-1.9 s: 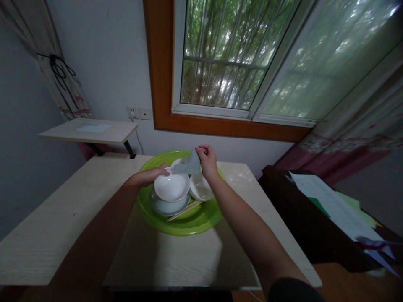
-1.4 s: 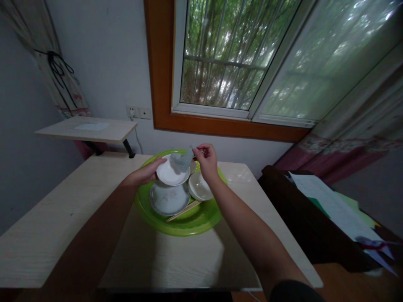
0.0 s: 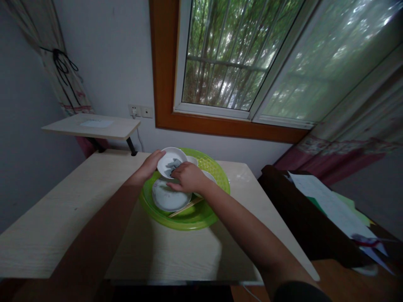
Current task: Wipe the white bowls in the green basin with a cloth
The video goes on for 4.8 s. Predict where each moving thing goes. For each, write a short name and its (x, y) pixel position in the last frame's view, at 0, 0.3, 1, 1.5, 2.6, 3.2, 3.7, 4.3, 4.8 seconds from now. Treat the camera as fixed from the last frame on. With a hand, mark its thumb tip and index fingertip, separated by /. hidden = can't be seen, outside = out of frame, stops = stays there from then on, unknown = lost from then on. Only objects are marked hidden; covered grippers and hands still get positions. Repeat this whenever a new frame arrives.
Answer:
grey-blue cloth: (173, 167) (171, 165) (174, 167) (169, 165) (169, 168) (173, 162) (172, 164) (165, 169) (167, 165)
right hand: (168, 185)/(175, 179) (167, 190)/(164, 173) (166, 180)/(176, 174) (167, 188)/(164, 173) (172, 180)/(172, 175) (166, 190)/(165, 165) (174, 176)/(175, 168) (170, 184)/(166, 174) (163, 193)/(167, 170)

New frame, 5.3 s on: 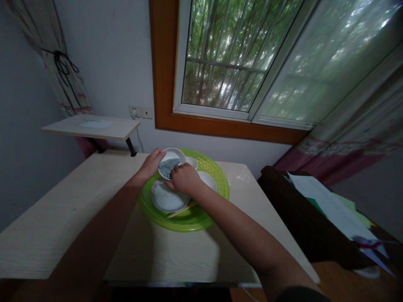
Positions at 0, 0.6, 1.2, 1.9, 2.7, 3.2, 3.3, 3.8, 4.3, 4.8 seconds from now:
right hand: (165, 183)/(175, 176) (163, 185)/(165, 174) (176, 165)/(176, 165) (179, 159)/(177, 160) (170, 185)/(169, 170) (170, 182)/(171, 178) (169, 182)/(166, 176) (164, 186)/(165, 175) (174, 177)/(173, 172) (168, 186)/(162, 173)

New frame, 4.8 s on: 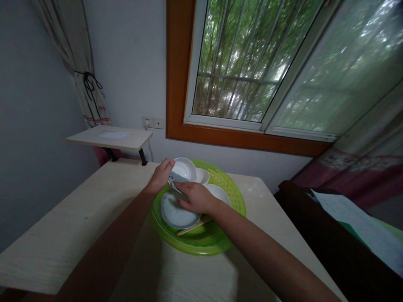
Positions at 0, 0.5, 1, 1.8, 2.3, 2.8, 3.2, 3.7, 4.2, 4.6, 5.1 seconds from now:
grey-blue cloth: (176, 180) (181, 174) (183, 180) (177, 177) (179, 174) (180, 178) (177, 176) (182, 173) (175, 179) (178, 175) (182, 172)
right hand: (178, 199)/(172, 185) (170, 208)/(174, 178) (178, 196)/(185, 186) (176, 200)/(172, 182) (180, 195)/(180, 173) (182, 193)/(183, 190) (175, 202)/(172, 181) (179, 194)/(184, 177) (177, 198)/(173, 183) (180, 195)/(182, 186) (187, 184)/(185, 176)

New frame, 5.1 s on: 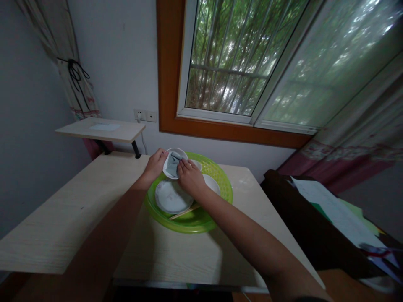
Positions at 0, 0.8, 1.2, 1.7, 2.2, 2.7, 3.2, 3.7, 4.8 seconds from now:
grey-blue cloth: (174, 163) (170, 165) (176, 163) (175, 168) (170, 167) (173, 167) (171, 168) stops
right hand: (179, 174)/(178, 166) (165, 195)/(166, 170) (170, 189)/(173, 165) (172, 184)/(176, 181) (171, 189)/(166, 175) (176, 177)/(175, 176) (174, 180)/(172, 177) (172, 183)/(169, 175) (171, 187)/(168, 179)

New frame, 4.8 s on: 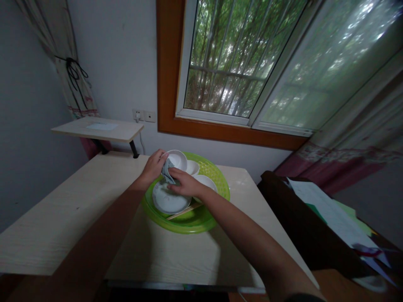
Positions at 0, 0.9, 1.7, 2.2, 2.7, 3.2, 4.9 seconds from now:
right hand: (168, 187)/(165, 179) (175, 180)/(174, 179) (169, 176)/(170, 180) (173, 181)/(174, 178) (175, 181)/(175, 179) (165, 184)/(169, 180) (176, 176)/(174, 175)

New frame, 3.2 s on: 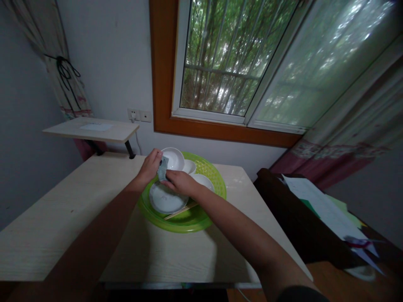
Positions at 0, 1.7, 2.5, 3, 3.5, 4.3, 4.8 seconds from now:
right hand: (161, 184)/(166, 180) (173, 175)/(171, 175) (165, 183)/(163, 178) (171, 176)/(171, 176) (169, 180)/(167, 178) (173, 174)/(172, 169) (166, 181)/(162, 175)

